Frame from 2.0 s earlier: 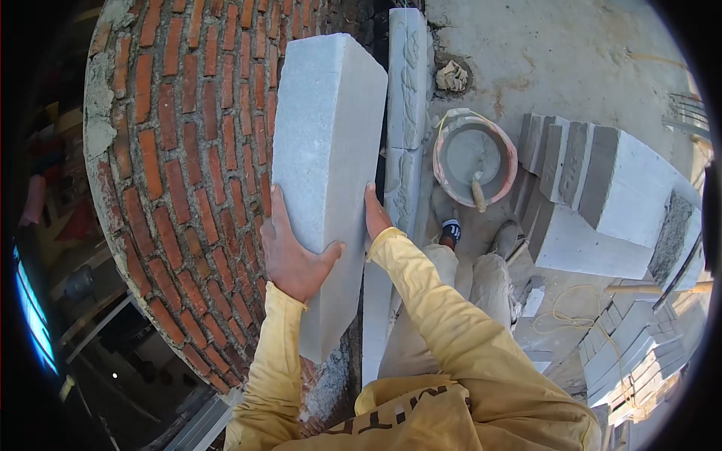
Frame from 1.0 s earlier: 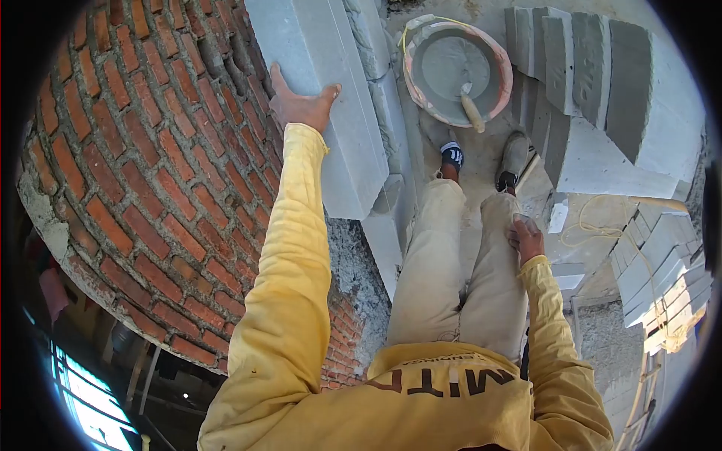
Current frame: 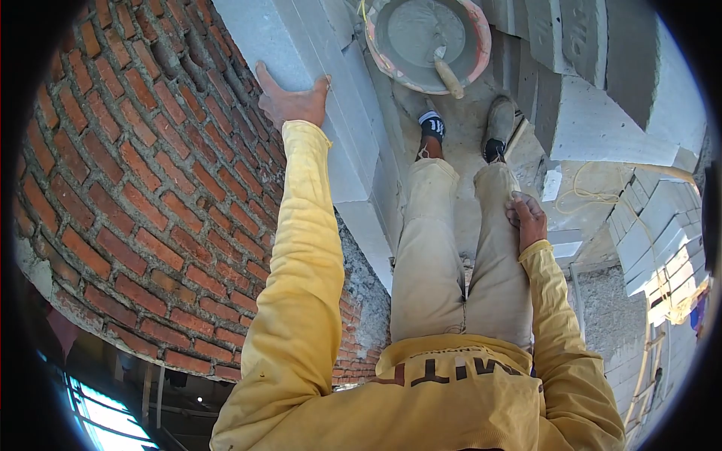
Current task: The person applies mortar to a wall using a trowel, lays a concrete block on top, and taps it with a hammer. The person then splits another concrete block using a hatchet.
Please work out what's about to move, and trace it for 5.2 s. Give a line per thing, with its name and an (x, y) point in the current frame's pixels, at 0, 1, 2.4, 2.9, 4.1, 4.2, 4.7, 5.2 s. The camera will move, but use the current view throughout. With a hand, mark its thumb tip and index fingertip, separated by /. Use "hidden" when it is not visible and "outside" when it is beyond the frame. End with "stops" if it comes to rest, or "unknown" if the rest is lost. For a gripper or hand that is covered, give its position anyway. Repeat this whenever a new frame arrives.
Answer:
light grey concrete block: (310, 77) (317, 92) (293, 53) stops
claw hammer with wooden handle: (516, 136) (514, 148) (418, 111) (419, 93) (350, 45) (352, 43) (375, 54) (327, 123)
left hand: (326, 81)/(259, 69) (335, 78)/(269, 67) (322, 85)/(259, 69) (301, 82)/(262, 75) (301, 87)/(263, 76) (301, 87)/(264, 77) (286, 103)/(255, 100) (314, 137)/(314, 135)
right hand: (518, 197)/(512, 196) (513, 124)/(520, 121) (408, 141)/(407, 133) (405, 147)/(408, 128) (319, 52)/(318, 59) (322, 54)/(320, 62) (337, 108)/(347, 86) (336, 154)/(333, 128)

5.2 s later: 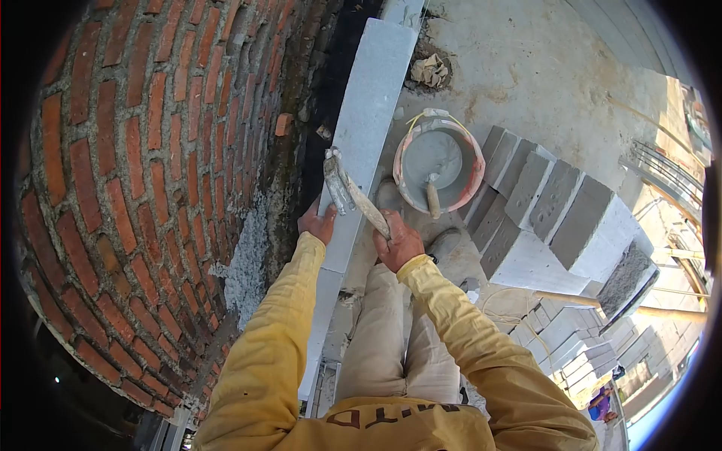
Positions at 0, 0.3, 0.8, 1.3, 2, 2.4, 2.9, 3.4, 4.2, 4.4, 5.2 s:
claw hammer with wooden handle: (362, 202) (369, 199) (371, 192) (368, 201) (387, 250) (376, 291) (378, 276) (379, 263) (376, 260) (382, 256) (411, 176)
left hand: (333, 204)/(326, 200) (337, 203)/(328, 196) (338, 203)/(327, 193) (317, 253)/(316, 241) (314, 258)/(316, 248) (313, 257)/(314, 248) (312, 258)/(313, 248) (349, 271)/(306, 248) (347, 266)/(306, 249) (349, 266)/(307, 249) (356, 245)/(313, 217)
right hand: (378, 233)/(383, 213) (387, 229)/(390, 213) (394, 229)/(398, 211) (391, 234)/(394, 218) (391, 280)/(394, 266) (366, 296)/(366, 305) (366, 276)/(365, 285) (365, 262)/(362, 270) (365, 259)/(361, 267) (372, 255)/(367, 263) (394, 179)/(389, 188)

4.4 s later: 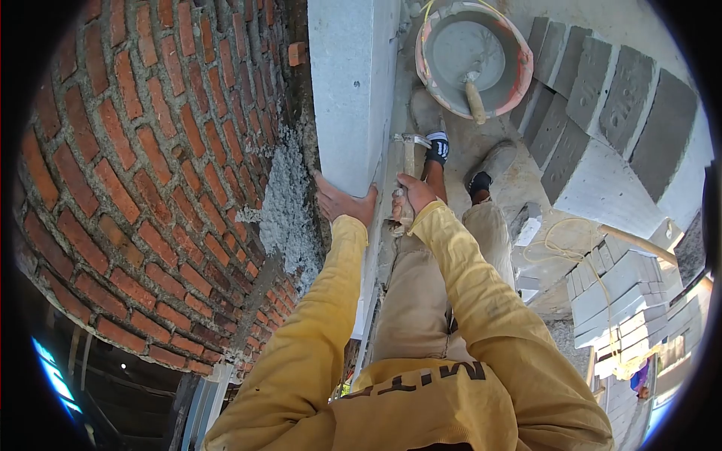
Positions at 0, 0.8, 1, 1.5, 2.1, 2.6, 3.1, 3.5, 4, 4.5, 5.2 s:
claw hammer with wooden handle: (407, 171) (415, 50) (415, 41) outside (335, 36) (310, 79) (358, 78) (537, 221) (593, 217) (594, 207) (594, 207)
left hand: (372, 189)/(315, 175) (373, 161)/(311, 134) (373, 163)/(311, 135) (361, 145)/(311, 135) (360, 145)/(311, 134) (358, 147)/(312, 134) (358, 148)/(312, 133) (355, 154)/(311, 134) (339, 182)/(303, 167) (416, 259)/(395, 243) (434, 260)/(414, 248)
right hand: (400, 173)/(396, 184) (400, 65)/(396, 78) (399, 72)/(400, 79) (350, 38)/(361, 15) (389, 80)/(394, 62) (376, 115)/(375, 92) (404, 125)/(411, 107) (517, 252)/(529, 250) (564, 217)/(569, 221) (495, 194)/(509, 181) (475, 91)/(478, 88)

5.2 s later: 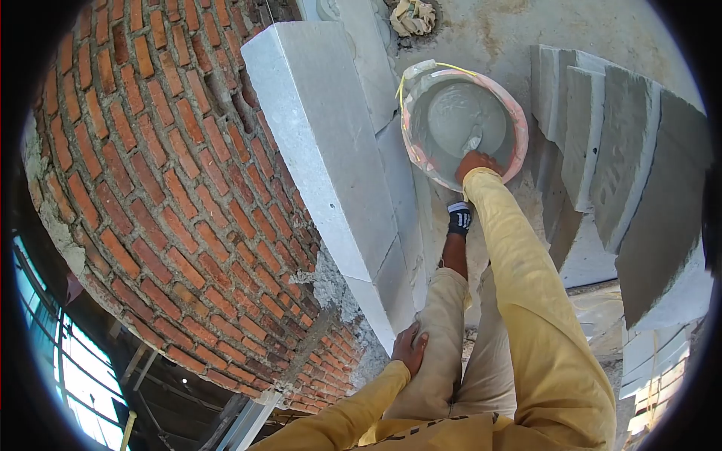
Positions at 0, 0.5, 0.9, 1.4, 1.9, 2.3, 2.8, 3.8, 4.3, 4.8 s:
trowel with wooden handle: (472, 144) (482, 182) (483, 180) (495, 172) (498, 169) (461, 183) (378, 97) outside outside outside
right hand: (466, 168)/(474, 161) (464, 221)/(487, 205) (472, 216)/(489, 200) (477, 217)/(499, 198) (479, 217)/(499, 198) (452, 218)/(450, 204) (371, 99)/(360, 106) outside outside outside

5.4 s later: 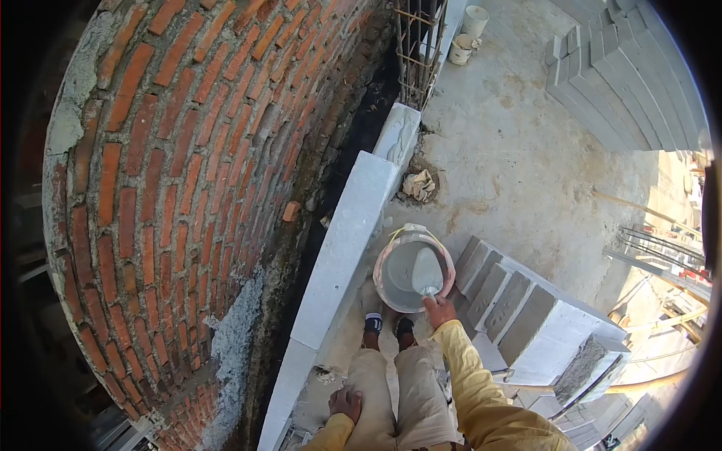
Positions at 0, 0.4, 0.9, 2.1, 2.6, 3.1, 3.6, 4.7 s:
trowel with wooden handle: (429, 289) (412, 297) stops
left hand: (360, 395)/(349, 388) (356, 406)/(341, 396) (316, 415)/(300, 397) (297, 402)/(287, 391) (307, 403)/(300, 393) (302, 404)/(294, 393) (98, 399)/(81, 388) (67, 341)/(57, 332)
right hand: (425, 297)/(430, 300) (417, 339)/(428, 328) (515, 367)/(554, 350) (471, 433)/(474, 425) (463, 435)/(465, 429) stops

